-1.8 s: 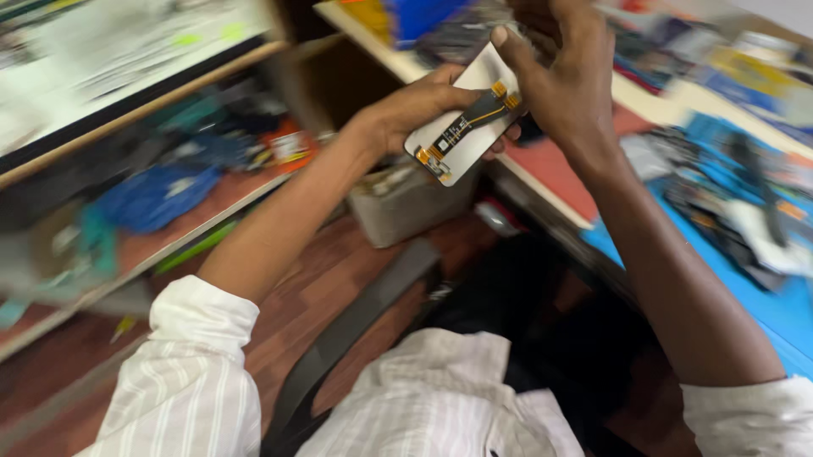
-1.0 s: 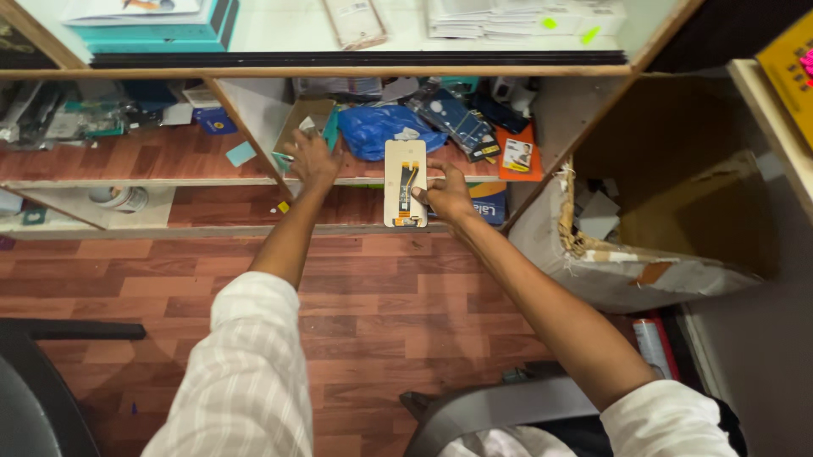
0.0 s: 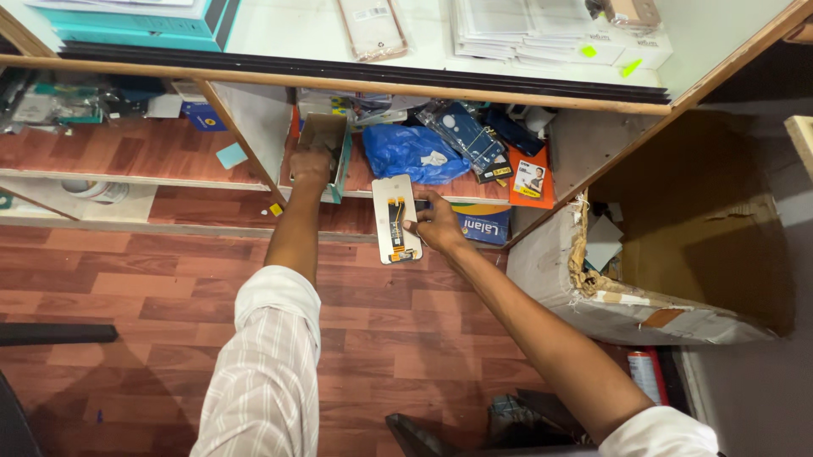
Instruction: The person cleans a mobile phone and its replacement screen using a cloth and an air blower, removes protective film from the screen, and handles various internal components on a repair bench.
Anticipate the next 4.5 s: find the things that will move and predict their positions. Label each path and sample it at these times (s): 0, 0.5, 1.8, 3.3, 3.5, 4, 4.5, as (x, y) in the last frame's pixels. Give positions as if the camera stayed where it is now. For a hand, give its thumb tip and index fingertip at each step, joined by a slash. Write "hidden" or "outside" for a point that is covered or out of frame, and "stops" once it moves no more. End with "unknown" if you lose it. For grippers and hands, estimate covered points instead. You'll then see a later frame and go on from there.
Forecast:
replacement phone screen with orange flex cable: (396, 220) (397, 218) (519, 78) (583, 259) (597, 249) (638, 246) (647, 246)
small open teal cardboard box: (323, 152) (337, 160) hidden hidden hidden hidden hidden
left hand: (323, 162)/(322, 156) (334, 160)/(335, 152) (480, 60)/(495, 80) (575, 196)/(596, 159) (598, 192)/(616, 173) (648, 252)/(690, 215) (680, 215)/(702, 196)
right hand: (404, 225)/(413, 196) (406, 225)/(414, 195) (533, 108)/(532, 65) (590, 280)/(587, 220) (610, 255)/(592, 219) (715, 236)/(687, 194) (702, 209)/(717, 158)

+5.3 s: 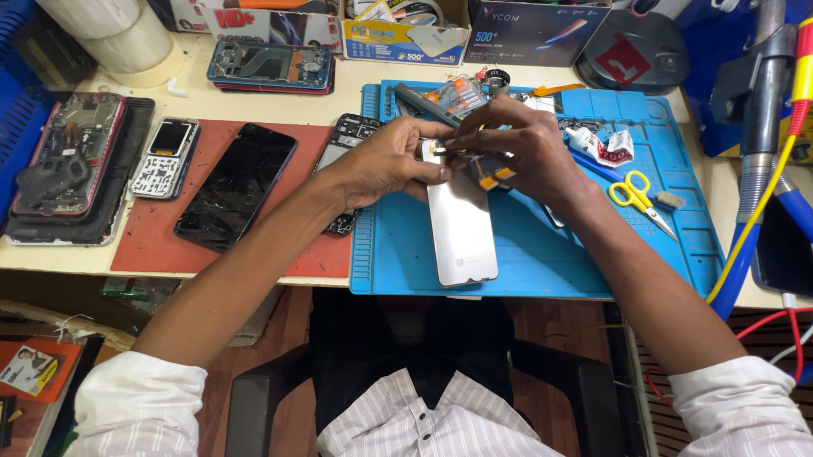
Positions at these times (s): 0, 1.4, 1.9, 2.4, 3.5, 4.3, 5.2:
replacement phone screen with orange flex cable: (460, 216) (438, 220) (442, 212) (502, 206) (502, 206) (502, 206) (460, 153)
left hand: (450, 176)/(464, 143) (451, 149)/(457, 158) (454, 153)/(444, 110) (471, 116)/(465, 93) (387, 63)/(377, 44) (366, 46)/(370, 9) (422, 100)/(414, 41)
right hand: (467, 163)/(450, 141) (454, 135)/(455, 122) (460, 126)/(466, 103) (476, 81)/(469, 67) (391, 57)/(397, 30) (377, 58)/(370, 41) (469, 129)/(468, 82)

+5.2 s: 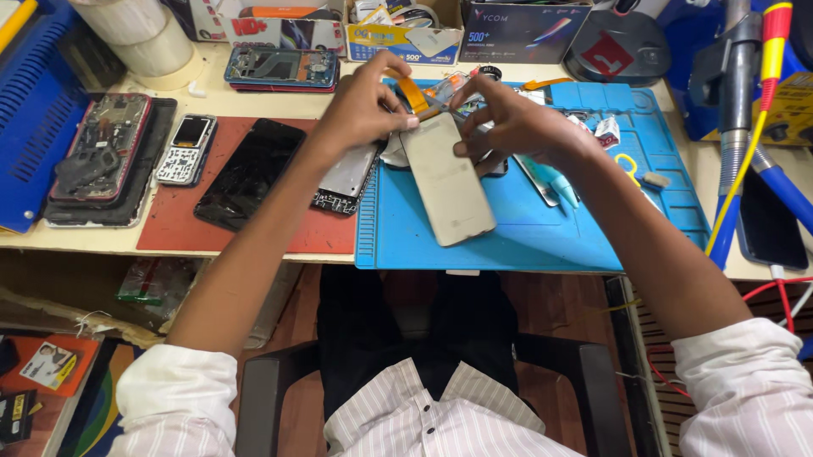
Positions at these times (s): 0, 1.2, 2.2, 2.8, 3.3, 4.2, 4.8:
replacement phone screen with orange flex cable: (447, 179) (465, 249) stops
teal squeeze bottle with nozzle: (549, 176) (549, 176) (549, 176) (549, 176) (549, 176) (549, 176) (542, 197)
left hand: (414, 129)/(406, 76) (400, 160)/(419, 141) (435, 186)/(443, 168) (435, 192)/(441, 176) (434, 186)/(442, 171) (433, 174)/(437, 164) (442, 215)/(431, 180)
right hand: (458, 155)/(456, 112) (431, 201)/(418, 188) (446, 221)/(439, 211) (438, 235)/(434, 221) (441, 227)/(437, 214) (489, 150)/(473, 137) (519, 180)/(535, 152)

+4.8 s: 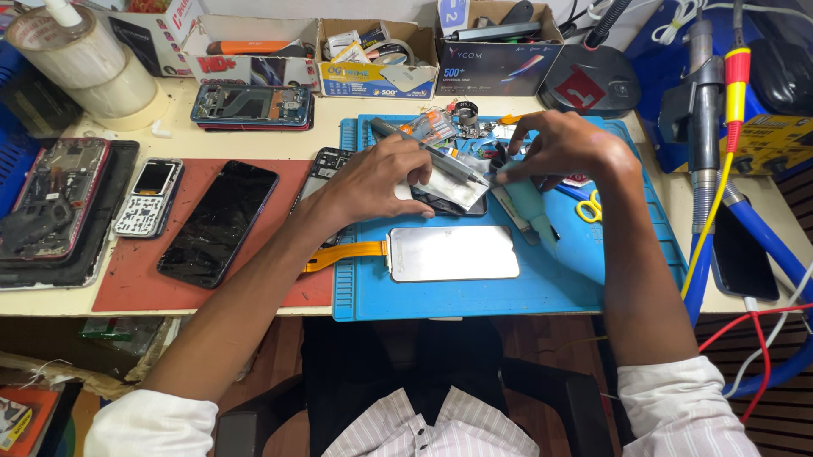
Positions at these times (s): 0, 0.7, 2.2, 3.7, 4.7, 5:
teal squeeze bottle with nozzle: (525, 199) (505, 149) (500, 177) (318, 107) stops
white cleaning cloth: (403, 192) (403, 192) (403, 192) (386, 178) (451, 157) (441, 163)
left hand: (429, 219)/(416, 184) (430, 201)/(427, 187) (416, 173)/(411, 163) (329, 92)/(311, 61) (426, 177)/(429, 127) (423, 154)/(430, 148)
right hand: (504, 181)/(518, 153) (509, 129)/(487, 119) (499, 186)/(496, 156) (404, 192)/(403, 171) (459, 125)/(443, 137) (454, 132)/(443, 146)

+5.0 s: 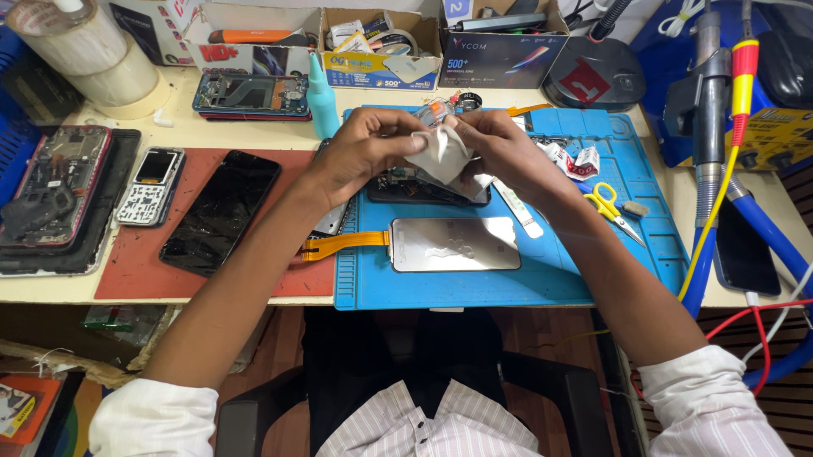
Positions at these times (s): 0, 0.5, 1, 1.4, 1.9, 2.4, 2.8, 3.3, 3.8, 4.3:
white cleaning cloth: (441, 154) (425, 144) (424, 135) (419, 131) (429, 139) (429, 134) (427, 137) (429, 133) (427, 124) (433, 126)
left hand: (423, 145)/(430, 139) (416, 136)/(406, 121) (404, 120)/(404, 122) (393, 111)/(391, 113) (407, 127)/(414, 115) (409, 132)/(407, 95) (407, 134)/(415, 111) (408, 131)/(409, 106) (408, 128)/(400, 78) (395, 117)/(409, 99)
right hand: (454, 124)/(444, 138) (442, 123)/(432, 142) (437, 137)/(444, 144) (448, 120)/(438, 135) (457, 109)/(448, 126) (454, 110)/(444, 127) (450, 120)/(441, 128) (444, 127)/(440, 119) (448, 129)/(445, 116) (467, 132)/(458, 129)

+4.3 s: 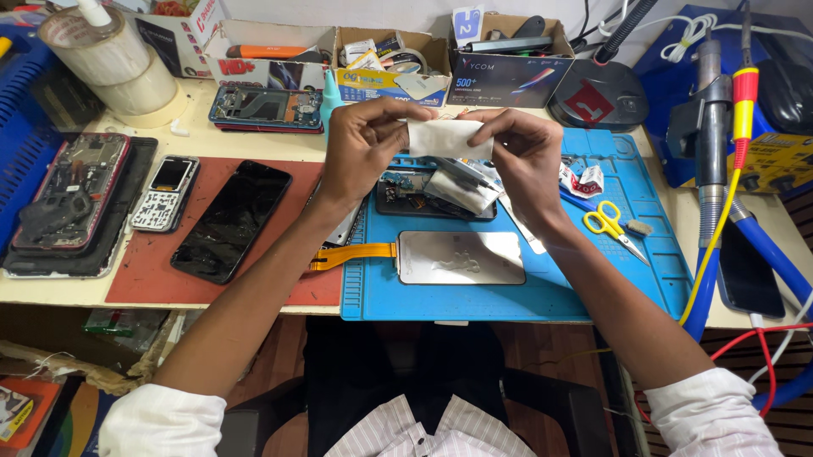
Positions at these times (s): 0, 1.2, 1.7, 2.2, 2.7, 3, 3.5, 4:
white cleaning cloth: (448, 138) (435, 166) (433, 165) (443, 144) (447, 155) stops
left hand: (412, 128)/(426, 112) (423, 153)/(436, 141) (421, 140)/(434, 106) (434, 158)/(429, 94) (423, 141)/(432, 96) (438, 160)/(441, 112) (431, 154)/(437, 111) (433, 152)/(434, 136)
right hand: (482, 145)/(473, 142) (452, 156)/(445, 141) (453, 156)/(444, 156) (461, 140)/(452, 131) (471, 146)/(462, 143) (464, 148)/(457, 146) (454, 158)/(456, 150) (461, 153)/(452, 134)

